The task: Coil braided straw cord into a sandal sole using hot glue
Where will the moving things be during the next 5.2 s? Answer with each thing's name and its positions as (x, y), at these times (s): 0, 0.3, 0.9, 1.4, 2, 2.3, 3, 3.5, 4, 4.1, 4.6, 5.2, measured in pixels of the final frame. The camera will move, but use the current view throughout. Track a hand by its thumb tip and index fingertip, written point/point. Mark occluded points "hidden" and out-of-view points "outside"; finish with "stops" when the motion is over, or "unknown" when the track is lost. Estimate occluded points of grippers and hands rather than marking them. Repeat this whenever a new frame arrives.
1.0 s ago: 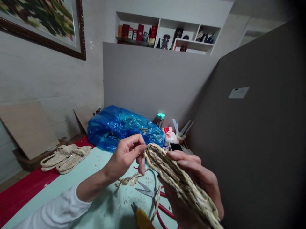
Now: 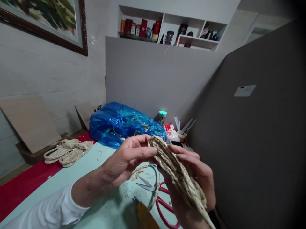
coiled braided straw sole with trailing cord: (175, 169) (151, 162) (155, 168) (152, 170) (154, 165) (158, 167) (162, 167) (158, 160) (155, 156) (155, 156) (154, 159) (152, 157)
left hand: (160, 149)/(161, 149) (153, 139)/(153, 141) (164, 151)/(159, 152) (164, 151)/(160, 150) (161, 145)/(156, 140) (160, 144)/(160, 147) (168, 162)/(166, 159) (161, 152)/(162, 148) (159, 149)/(159, 148) (160, 150)/(159, 149) (160, 153)/(160, 154) (157, 153)/(156, 155)
right hand: (169, 173)/(182, 157) (169, 168)/(166, 162) (166, 158)/(162, 156) (164, 160)/(160, 155) (174, 148)/(162, 144) (175, 147)/(162, 143) (176, 146)/(166, 142) (175, 145)/(163, 142) (163, 153)/(162, 155) (162, 153)/(162, 157) (162, 159)/(164, 170) (161, 161)/(156, 167)

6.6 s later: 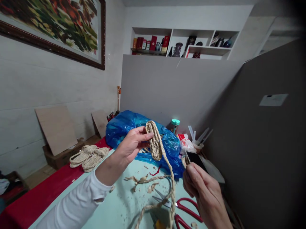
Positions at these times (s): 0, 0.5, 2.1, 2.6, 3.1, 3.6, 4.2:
coiled braided straw sole with trailing cord: (154, 140) (153, 139) (123, 153) (122, 157) (132, 175) (139, 191) (140, 193)
left hand: (159, 134)/(155, 131) (155, 132)/(151, 117) (120, 151)/(122, 144) (120, 151)/(122, 148) (130, 167)/(132, 164) (138, 182)/(141, 179) (140, 188)/(145, 168)
right hand: (188, 167)/(194, 186) (191, 162)/(188, 162) unknown

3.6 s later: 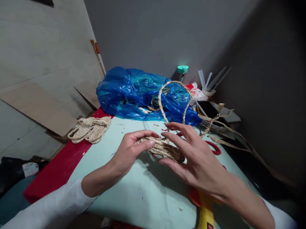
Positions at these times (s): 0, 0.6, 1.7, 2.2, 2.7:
yellow hot glue gun: (206, 204) (206, 204) (206, 204) (206, 204) (201, 188)
left hand: (157, 141)/(159, 137) (161, 146)/(160, 126) (157, 155)/(163, 147) (154, 150)/(161, 142) (157, 154)/(164, 145)
right hand: (161, 161)/(162, 135) (167, 160)/(167, 148) (166, 158)/(166, 152) (229, 179)/(223, 176) (195, 208)/(208, 178)

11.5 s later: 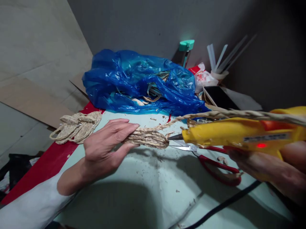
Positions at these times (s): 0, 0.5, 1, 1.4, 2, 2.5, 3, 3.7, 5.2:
coiled braided straw sole with trailing cord: (144, 137) (141, 136) (149, 145) (154, 155) (157, 160) (156, 157) (152, 155) (157, 158) (160, 161)
yellow hot glue gun: hidden (183, 167) (174, 173) stops
left hand: (134, 138)/(142, 127) (134, 138)/(139, 125) (140, 145)/(145, 134) (145, 153)/(150, 140) (149, 159)/(154, 147) (148, 156)/(153, 147) (146, 156)/(155, 146) (151, 158)/(158, 148) (156, 164)/(164, 154)

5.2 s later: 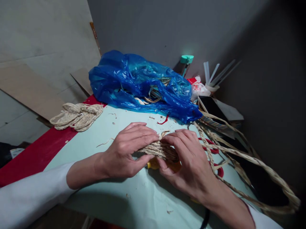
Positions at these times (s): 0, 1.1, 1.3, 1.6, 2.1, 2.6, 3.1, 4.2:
coiled braided straw sole with trailing cord: (157, 149) (161, 139) (163, 137) (163, 138) (159, 144) (160, 143) (162, 138) (195, 107)
left hand: (153, 152)/(161, 142) (153, 148)/(155, 110) (138, 128)/(137, 110) (130, 117)/(129, 120) (134, 117)/(127, 129) (140, 132)/(140, 135) (156, 150)/(160, 122) (146, 129)/(148, 127)
right hand: (161, 155)/(163, 146) (167, 147)/(170, 139) (170, 144)/(173, 138) (171, 145)/(173, 138) (170, 150)/(172, 141) (172, 150)/(173, 140) (172, 147)/(174, 138) (195, 120)/(200, 115)

